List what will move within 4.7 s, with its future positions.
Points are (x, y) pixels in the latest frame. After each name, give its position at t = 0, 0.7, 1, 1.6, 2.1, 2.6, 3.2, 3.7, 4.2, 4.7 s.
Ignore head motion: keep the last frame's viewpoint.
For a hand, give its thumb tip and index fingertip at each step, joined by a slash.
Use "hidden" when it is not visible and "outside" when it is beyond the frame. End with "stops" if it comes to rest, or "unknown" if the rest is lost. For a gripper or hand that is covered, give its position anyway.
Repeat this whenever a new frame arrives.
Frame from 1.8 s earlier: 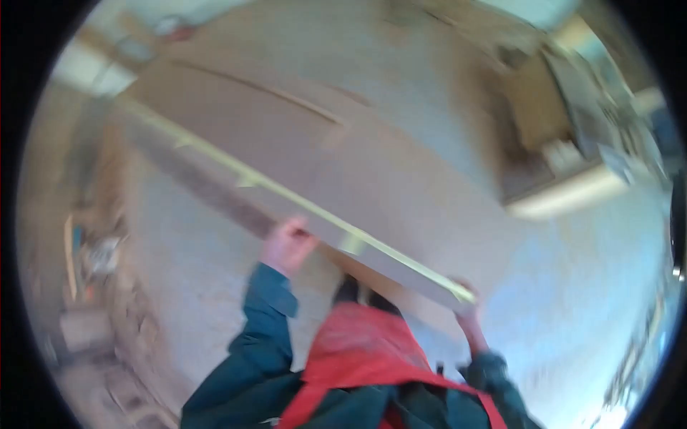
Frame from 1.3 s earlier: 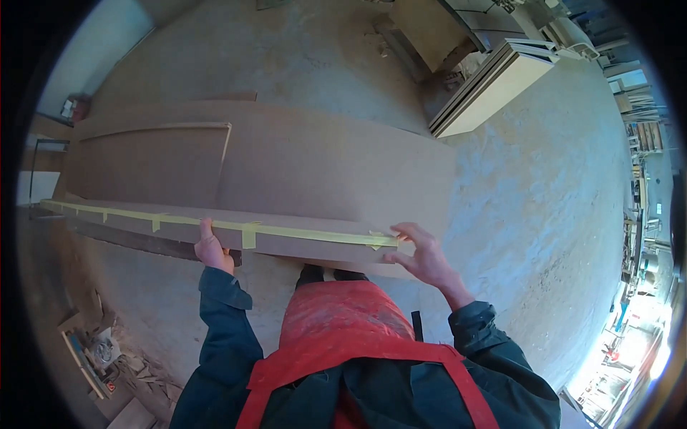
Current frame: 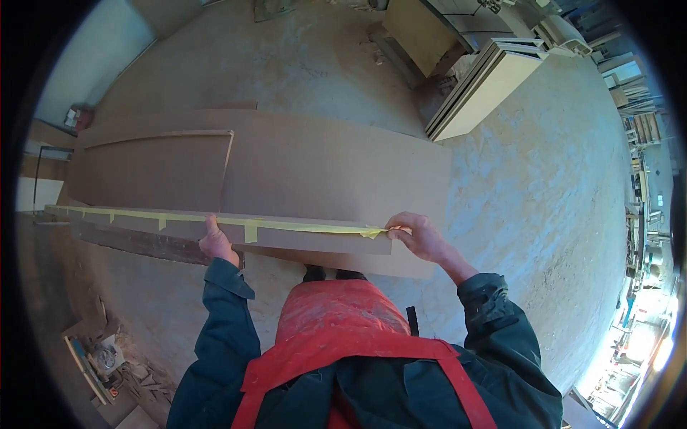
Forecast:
long brown wooden door-frame board: (228, 228) (228, 227) (230, 228) (227, 230) (225, 229) (225, 229) (230, 231) (223, 221) (228, 222) (251, 205)
yellow masking tape: (236, 222) (231, 224) (225, 227) (218, 229) (213, 231) (214, 229) (235, 231) (268, 230) (269, 240) (342, 225)
left hand: (211, 212)/(213, 221) (207, 213)/(211, 222) (203, 213)/(208, 222) (199, 214)/(205, 223) (199, 214)/(203, 219) (199, 215)/(202, 222) (207, 215)/(211, 223) (225, 235)/(229, 241) (356, 230)/(350, 215) (349, 204)/(352, 212)
right hand: (392, 228)/(390, 223) (394, 235)/(394, 240) (392, 236)/(390, 237) (390, 233)/(389, 229) (388, 234)/(385, 233) (384, 218)/(382, 213) (366, 224)/(368, 221) (380, 231)/(386, 229) (375, 216)/(376, 214) (396, 228)/(395, 224)

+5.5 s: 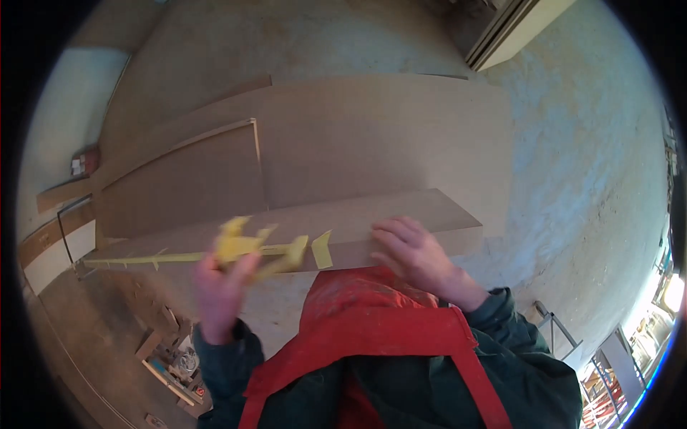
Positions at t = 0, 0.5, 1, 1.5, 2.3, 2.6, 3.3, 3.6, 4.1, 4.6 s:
long brown wooden door-frame board: (284, 236) (248, 251) (248, 251) (248, 251) (314, 239) (302, 244) (227, 254) (232, 250) (219, 249) (219, 249)
yellow masking tape: (249, 247) (284, 250) (286, 251) (290, 248) (280, 259) (274, 259) (153, 302) (137, 304) (169, 251) (170, 248)
left hand: (247, 254)/(235, 225) (303, 268)/(275, 243) (304, 270)/(281, 241) (307, 269)/(284, 241) (278, 261)/(279, 254) (263, 257)/(265, 247) (147, 303)/(146, 292) (127, 303)/(123, 289) (174, 249)/(168, 233) (172, 245)/(166, 237)
right hand: (383, 249)/(384, 230) (327, 234)/(327, 230) (328, 229)/(329, 227) (326, 225)/(330, 225) (383, 246)/(382, 236) (471, 223)/(470, 221) (249, 254)/(244, 241) (224, 250)/(227, 245) (174, 256)/(175, 247) (232, 268)/(227, 259)

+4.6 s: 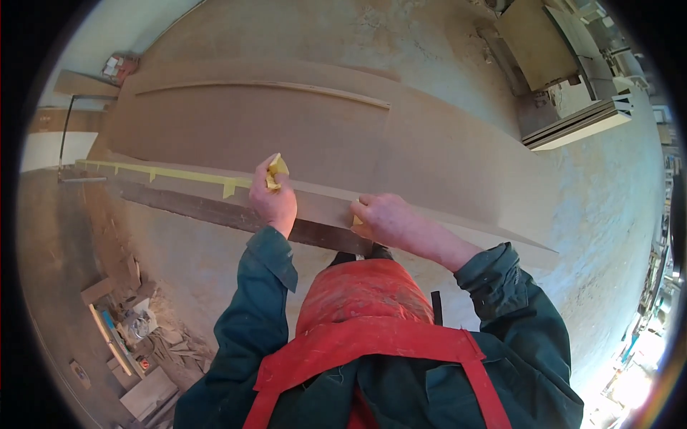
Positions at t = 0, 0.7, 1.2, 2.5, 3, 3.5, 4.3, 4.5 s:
yellow masking tape: (275, 172) (281, 173) (282, 173) (285, 146) (294, 143) (290, 138) (285, 130) (305, 152)
left hand: (279, 170)/(277, 156) (283, 170)/(280, 155) (284, 170)/(279, 155) (288, 153)/(287, 143) (291, 151)/(292, 140) (289, 146)/(294, 140) (287, 141)/(290, 124) (308, 161)/(311, 141)
right hand: (360, 226)/(360, 214) (363, 221)/(363, 210) (363, 221)/(364, 210) (337, 189)/(339, 185) (349, 185)/(351, 183) (343, 182)/(345, 179) (347, 181)/(347, 183) (364, 204)/(370, 202)

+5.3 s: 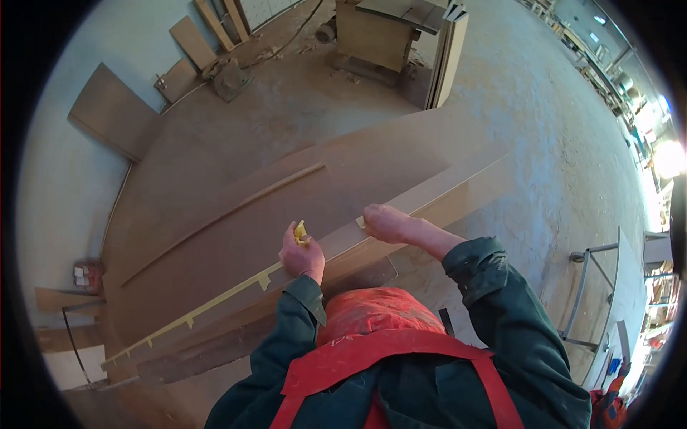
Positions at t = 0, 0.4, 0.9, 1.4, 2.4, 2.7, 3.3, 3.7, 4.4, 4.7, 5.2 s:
yellow masking tape: (301, 233) (300, 234) (300, 236) (299, 240) (180, 265) (195, 273) (233, 281) (233, 285) (232, 286) (224, 289) (174, 303)
left hand: (304, 236)/(293, 222) (301, 237)/(292, 224) (301, 240)/(292, 225) (299, 243)/(291, 229) (168, 248)/(176, 237) (190, 266)/(190, 248) (237, 278)/(232, 279) (238, 280)/(231, 280) (237, 281)/(231, 276) (228, 286)/(219, 270) (167, 295)/(165, 289)
right hand: (371, 226)/(369, 223) (369, 219)/(371, 215) (368, 214)/(365, 212) (356, 195)/(357, 197) (295, 267)/(291, 250) (254, 267)/(255, 260) (289, 286)/(293, 276) (287, 288)/(290, 280) (282, 246)/(285, 242) (246, 253)/(246, 249) (227, 288)/(220, 277)

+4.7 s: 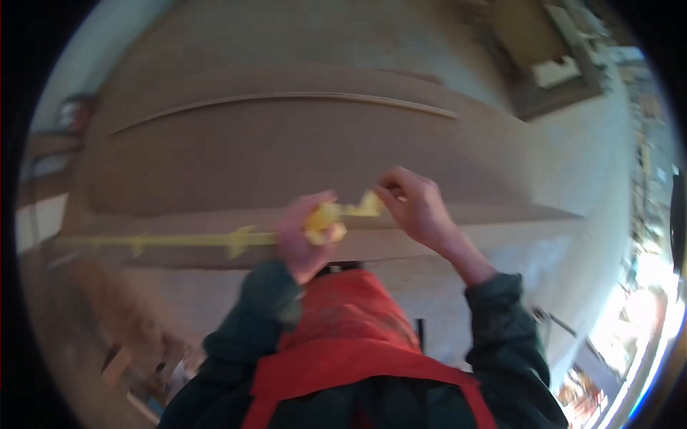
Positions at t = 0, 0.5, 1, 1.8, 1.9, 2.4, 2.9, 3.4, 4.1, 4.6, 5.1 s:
yellow masking tape: (324, 220) (229, 217) (83, 242) (169, 217) (172, 214) (169, 217) (146, 217) (128, 232) (104, 222) (103, 215) (114, 216)
left hand: (331, 218)/(329, 190) (219, 200)/(218, 187) (74, 229)/(71, 216) (173, 213)/(165, 199) (176, 212)/(168, 198) (172, 212)/(165, 200) (157, 209)/(152, 195) (122, 220)/(128, 202) (104, 219)/(107, 197) (105, 209)/(104, 200) (114, 210)/(109, 203)
right hand: (387, 190)/(388, 184) (338, 227)/(338, 207) (277, 257)/(277, 244) (265, 240)/(274, 233) (270, 239)/(278, 232) (278, 219)/(283, 215) (235, 180)/(242, 178) (204, 236)/(202, 223) (96, 206)/(96, 199) (170, 246)/(172, 237) (176, 244)/(176, 235)

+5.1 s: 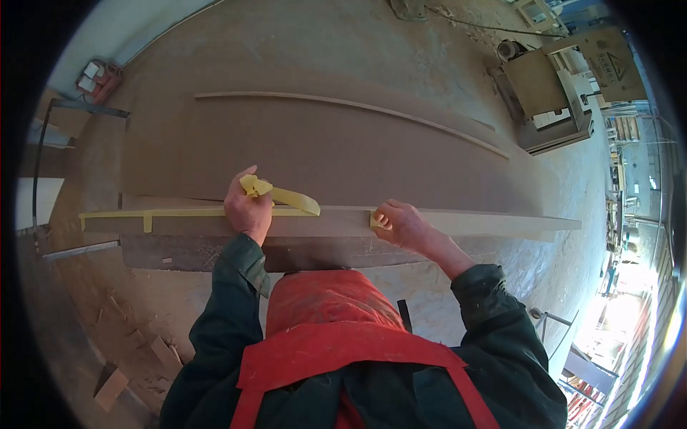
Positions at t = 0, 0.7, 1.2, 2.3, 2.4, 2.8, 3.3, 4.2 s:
yellow masking tape: (260, 190) (259, 187) (243, 186) (179, 175) (136, 169) (166, 193) (164, 193) (150, 185)
left hand: (263, 181)/(255, 169) (261, 181)/(251, 167) (254, 179)/(243, 163) (192, 176)/(189, 149) (155, 168)/(153, 148) (168, 188)/(159, 174) (168, 191)/(159, 177) (153, 174)/(160, 160)
right hand: (377, 228)/(380, 218) (384, 211)/(386, 208) (382, 153)/(384, 155) (202, 182)/(207, 167) (238, 199)/(247, 185) (273, 226)/(282, 220) (273, 223)/(281, 219) (179, 204)/(181, 197)

